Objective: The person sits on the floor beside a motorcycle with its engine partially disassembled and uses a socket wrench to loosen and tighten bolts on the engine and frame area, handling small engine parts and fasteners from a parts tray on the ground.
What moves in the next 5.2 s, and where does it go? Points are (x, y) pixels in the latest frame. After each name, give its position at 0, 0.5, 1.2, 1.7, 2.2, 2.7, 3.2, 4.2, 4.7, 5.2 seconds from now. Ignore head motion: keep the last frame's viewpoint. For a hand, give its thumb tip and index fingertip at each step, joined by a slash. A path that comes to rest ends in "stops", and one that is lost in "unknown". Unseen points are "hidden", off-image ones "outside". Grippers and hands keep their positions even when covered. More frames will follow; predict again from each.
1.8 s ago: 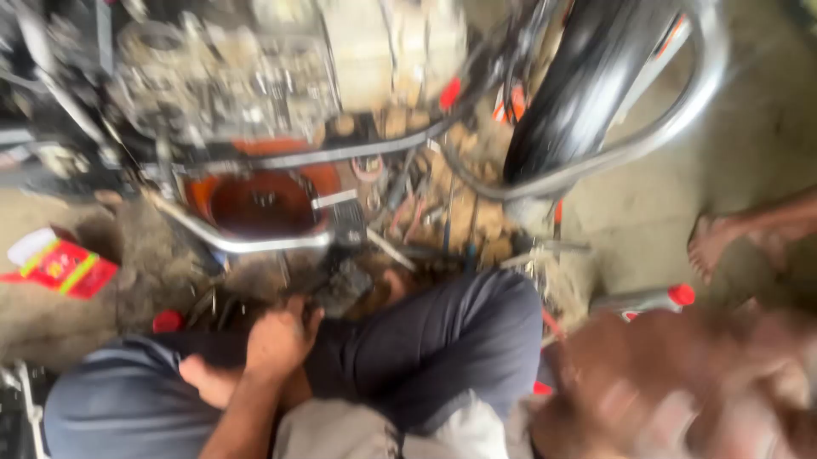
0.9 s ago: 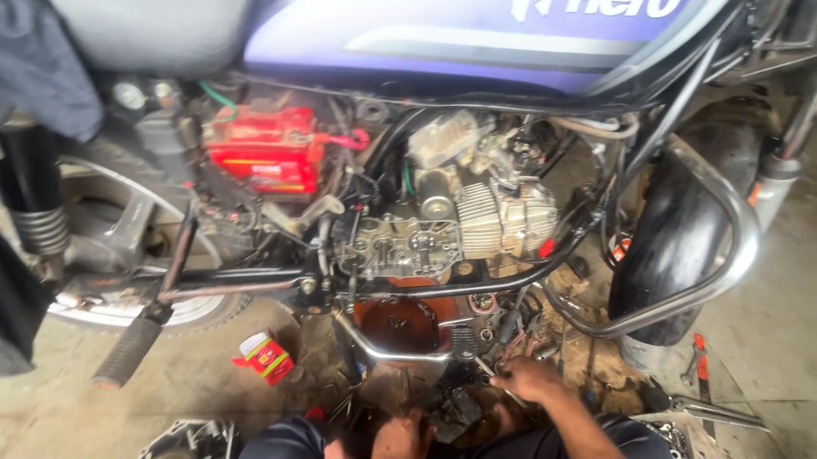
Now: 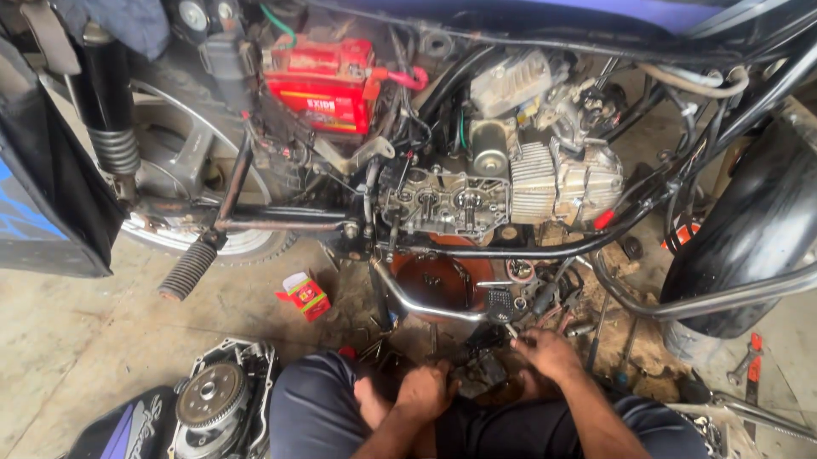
left hand: (460, 383)/(444, 372) (470, 391)/(454, 376) (482, 400)/(472, 385) (448, 386)/(460, 382) (458, 378)/(467, 377) (462, 378)/(469, 376) (471, 385)/(474, 381) (447, 349)/(445, 345) (469, 228)/(449, 214) (399, 357)/(387, 341)
right hand: (513, 345)/(525, 338) (515, 348)/(523, 342) (710, 384)/(668, 374) outside/(694, 432) outside/(624, 427) (668, 378)/(631, 362) (735, 427)/(753, 424) (533, 364)/(537, 346) (536, 361)/(541, 342) (630, 331)/(625, 335)

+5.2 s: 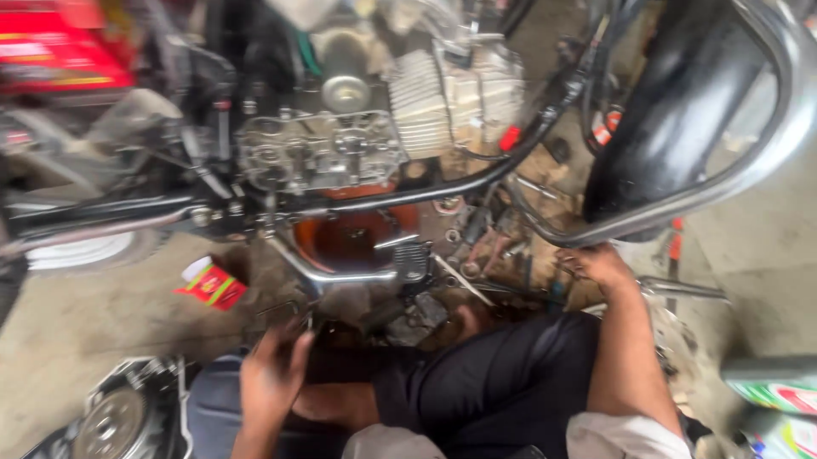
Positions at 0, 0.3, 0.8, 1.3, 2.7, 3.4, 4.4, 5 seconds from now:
ratchet wrench with grey grip and socket extension: hidden hidden hidden hidden (506, 352) (400, 287) (414, 262) (408, 262)
left hand: (311, 334)/(296, 320) (291, 335)/(280, 326) (300, 334)/(290, 328) (306, 328)/(295, 321) (370, 361)/(360, 325) (299, 249)/(304, 221) (349, 215)/(322, 186) (338, 230)/(340, 203)
right hand: (565, 245)/(561, 249) (539, 260)/(538, 256) (559, 260)/(557, 266) (492, 220)/(509, 206) (539, 396)/(527, 381) (451, 310)/(461, 275) (460, 273)/(460, 261) (546, 229)/(500, 241)

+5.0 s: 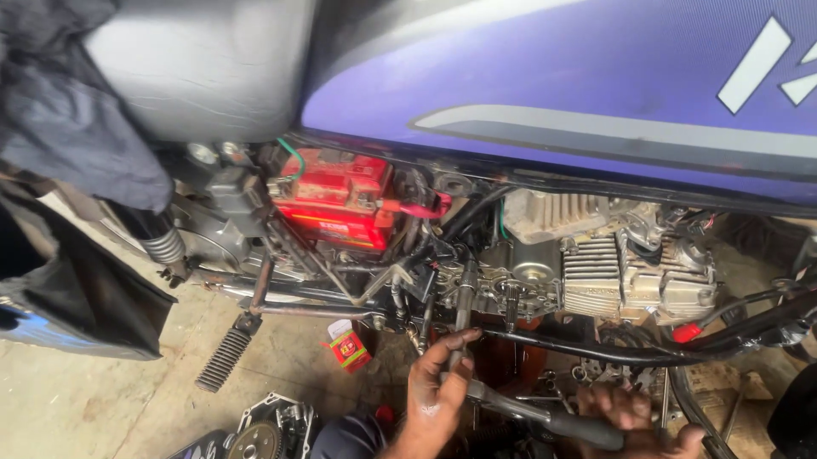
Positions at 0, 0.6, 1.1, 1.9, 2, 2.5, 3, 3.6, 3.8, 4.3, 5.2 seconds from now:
ratchet wrench with grey grip and socket extension: (526, 411) (528, 412) (512, 410) (518, 406) (514, 404) (533, 402) (557, 397) (557, 394) (556, 391) (572, 398) (581, 394)
left hand: (468, 364)/(475, 336) (469, 366)/(459, 322) (476, 414)/(475, 382) (467, 415)/(483, 392) (464, 411)/(480, 391) (474, 403)/(474, 377) (501, 407)/(499, 366) (498, 399)/(450, 325) (497, 399)/(454, 326) (477, 348)/(487, 347) (511, 434)/(508, 379)
right hand: (696, 425)/(631, 413) (646, 410)/(616, 413) (599, 400)/(583, 400) (595, 387)/(579, 387) (582, 390)/(569, 388) (639, 386)/(634, 386) (713, 365)/(692, 376) (707, 355)/(695, 365) (707, 357)/(696, 366) (770, 424)/(729, 416) outside

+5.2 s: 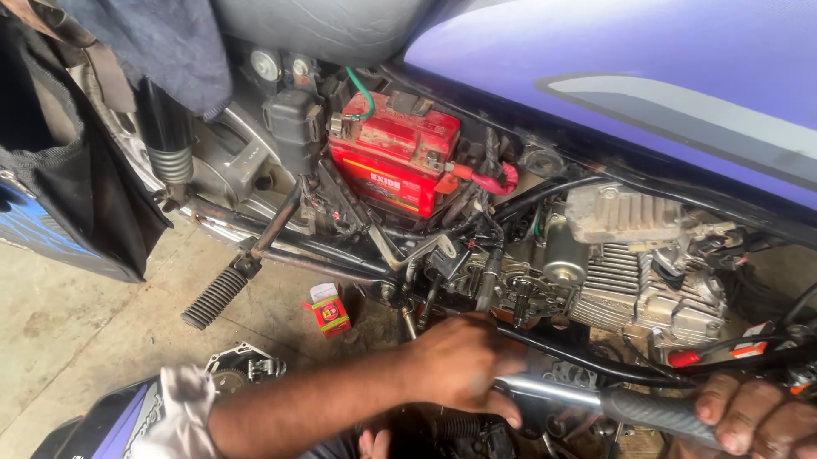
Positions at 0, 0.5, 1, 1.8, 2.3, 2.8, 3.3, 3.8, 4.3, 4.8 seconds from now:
ratchet wrench with grey grip and socket extension: (581, 399) (570, 395) (557, 347) (589, 392) (457, 349) (601, 389) (582, 378) (496, 315) (593, 392) (587, 388)
left hand: (507, 428)/(509, 374) (513, 406)/(520, 386) (536, 386)/(523, 371) (528, 390)/(523, 362) (508, 354)/(505, 338) (540, 391)/(529, 363) (477, 343)/(482, 308) (495, 312)/(495, 294) (498, 268)/(517, 282) (498, 260)/(514, 276)

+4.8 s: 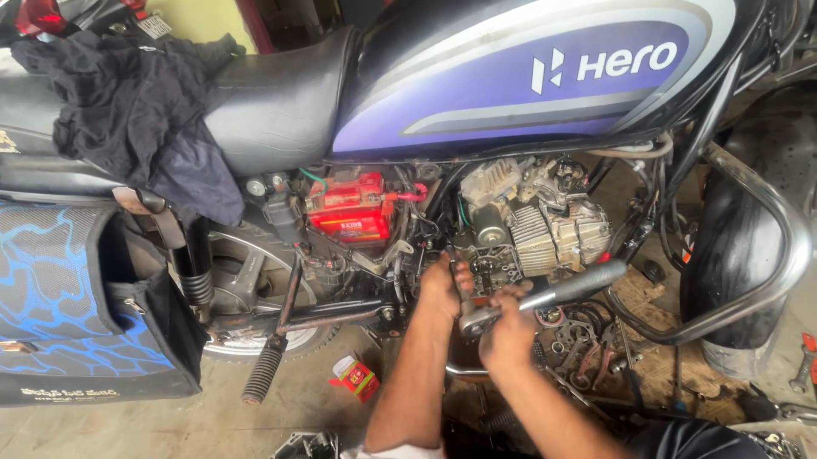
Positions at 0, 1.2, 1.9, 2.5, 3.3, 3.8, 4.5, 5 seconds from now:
ratchet wrench with grey grip and socket extension: (534, 300) (506, 430) (515, 424) (511, 412) stops
right hand: (492, 300)/(497, 292) (520, 437)/(515, 424) (529, 432)/(524, 422) (519, 425)/(516, 421) stops

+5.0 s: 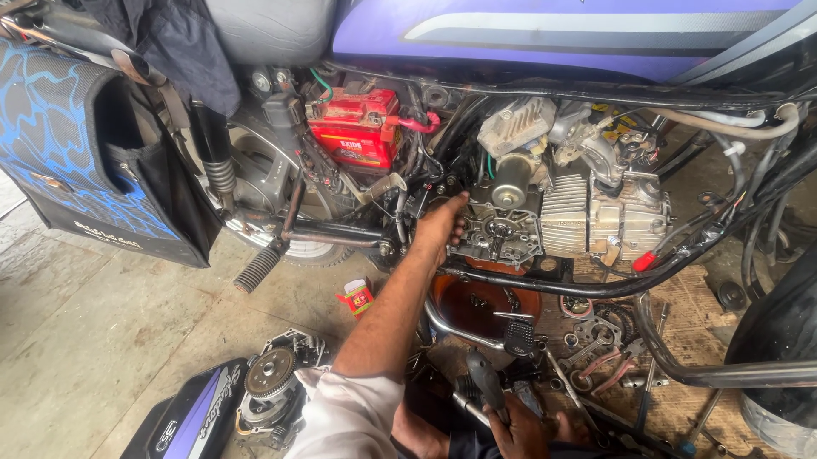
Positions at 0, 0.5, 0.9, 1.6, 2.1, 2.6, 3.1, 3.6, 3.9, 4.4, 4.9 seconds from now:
ratchet wrench with grey grip and socket extension: (489, 389) (488, 388) (487, 388) (488, 387) (490, 390) (503, 395) (524, 394) (526, 401) (540, 407) (535, 394) (528, 344)
small metal bolt: (462, 199) (460, 198) hidden hidden hidden (348, 330) hidden hidden hidden hidden hidden
left hand: (461, 195)/(466, 212) (458, 198)/(464, 210) (459, 195)/(463, 209) (454, 199)/(471, 212) (459, 199)/(466, 210) (351, 320)/(356, 322) (306, 352)/(301, 350) (423, 347)/(423, 344) (450, 343)/(447, 342) (432, 324)/(430, 318) (456, 343)/(466, 339)
right hand: (488, 406)/(487, 401) (487, 406)/(487, 405) (490, 408)/(489, 402) (488, 411)/(487, 406) (491, 409)/(490, 404) (494, 409)/(499, 400) (511, 409)/(512, 405) (515, 415)/(516, 413) (525, 417)/(523, 416) (520, 413)/(518, 409) (481, 342)/(477, 330)

